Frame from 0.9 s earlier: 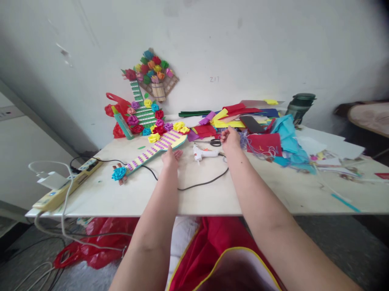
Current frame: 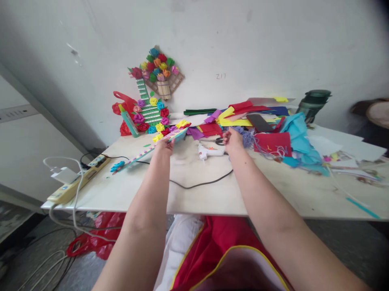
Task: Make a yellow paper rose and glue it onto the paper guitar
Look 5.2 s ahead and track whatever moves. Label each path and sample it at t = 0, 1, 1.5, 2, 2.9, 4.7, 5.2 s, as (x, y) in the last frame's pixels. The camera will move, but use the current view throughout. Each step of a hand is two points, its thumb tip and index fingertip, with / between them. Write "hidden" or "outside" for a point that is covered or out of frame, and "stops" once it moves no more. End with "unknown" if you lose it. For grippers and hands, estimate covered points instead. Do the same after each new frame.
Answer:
paper guitar with purple stripes and roses: hidden (130, 134) (127, 141) (125, 145) stops
white hot glue gun: (210, 151) (210, 151) (210, 151) (210, 151) (209, 153) (163, 147) (166, 146)
right hand: (229, 127)/(229, 133) (226, 130)/(226, 134) (221, 130)/(221, 135) (221, 138)/(223, 142) (224, 159)/(218, 151) (171, 151)/(173, 149) (181, 142)/(178, 141)

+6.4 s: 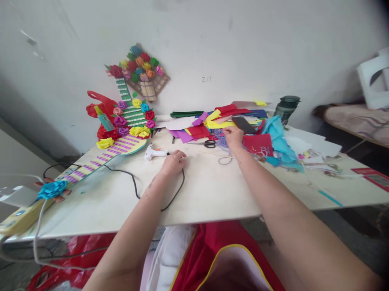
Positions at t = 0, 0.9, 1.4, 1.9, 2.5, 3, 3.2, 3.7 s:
long wooden stick: hidden (211, 154) (236, 132) (248, 136) (224, 135) (211, 131) (200, 137) (197, 142)
left hand: (183, 160)/(187, 159) (173, 161)/(171, 160) (179, 149)/(177, 148) (177, 150)/(176, 148) (186, 149)/(186, 148) stops
right hand: (225, 131)/(221, 130) (219, 156)/(214, 154) (238, 137)/(235, 137) (253, 145)/(253, 143) (228, 136)/(227, 138) (215, 144)/(211, 147) (211, 145)/(211, 146) (216, 143)/(215, 144)

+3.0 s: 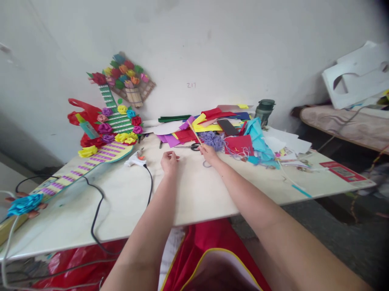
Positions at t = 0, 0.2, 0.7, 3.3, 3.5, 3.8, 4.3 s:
long wooden stick: (196, 134) (185, 140) (183, 146) hidden hidden hidden hidden
right hand: (200, 146)/(197, 149) (197, 148)/(197, 149) (202, 145)/(202, 146) (171, 139)/(173, 139) (172, 142)/(172, 140) (173, 147)/(171, 145) (182, 143)/(182, 145)

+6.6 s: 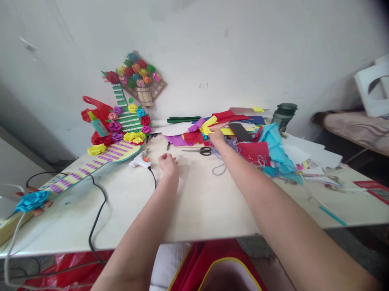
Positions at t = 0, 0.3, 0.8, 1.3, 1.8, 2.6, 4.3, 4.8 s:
small thin white stick: (172, 159) (181, 157) (182, 156) (180, 155) hidden hidden hidden hidden
folded yellow crepe paper: (209, 124) (208, 125) (207, 128) (208, 119) (207, 122) (184, 147) (188, 153) (187, 154)
left hand: (169, 156)/(166, 155) (179, 153)/(178, 153) (179, 152)/(178, 153) (178, 152)/(177, 152) (181, 147)/(180, 149) (182, 149)/(180, 147) (180, 157)/(175, 153) (181, 157)/(176, 153)

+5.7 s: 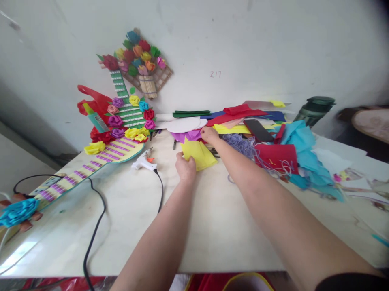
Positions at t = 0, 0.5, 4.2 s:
folded yellow crepe paper: (199, 154) (200, 155) (187, 150)
small purple paper scrap: (194, 134) (193, 123) hidden
tangle of lavender yarn: (241, 146) (241, 146) (260, 140)
red crepe paper sheet: (276, 158) (276, 158) (307, 155)
right hand: (202, 134)/(200, 134) (199, 121)/(198, 122) (256, 148)/(252, 145)

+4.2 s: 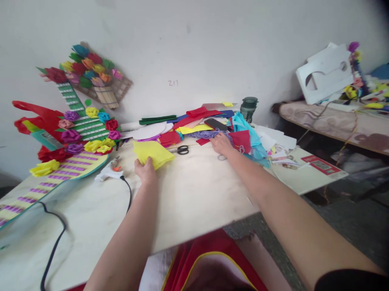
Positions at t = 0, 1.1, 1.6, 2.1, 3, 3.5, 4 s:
white hot glue gun: (109, 172) (109, 172) (105, 174) (107, 168) (99, 177) stops
folded yellow crepe paper: (153, 154) (158, 156) (168, 157) (165, 161) (166, 160) stops
tangle of lavender yarn: (211, 135) (218, 140) stops
left hand: (150, 158)/(145, 157) (153, 161)/(150, 157) (132, 169)/(120, 167) (121, 173)/(115, 167) unknown

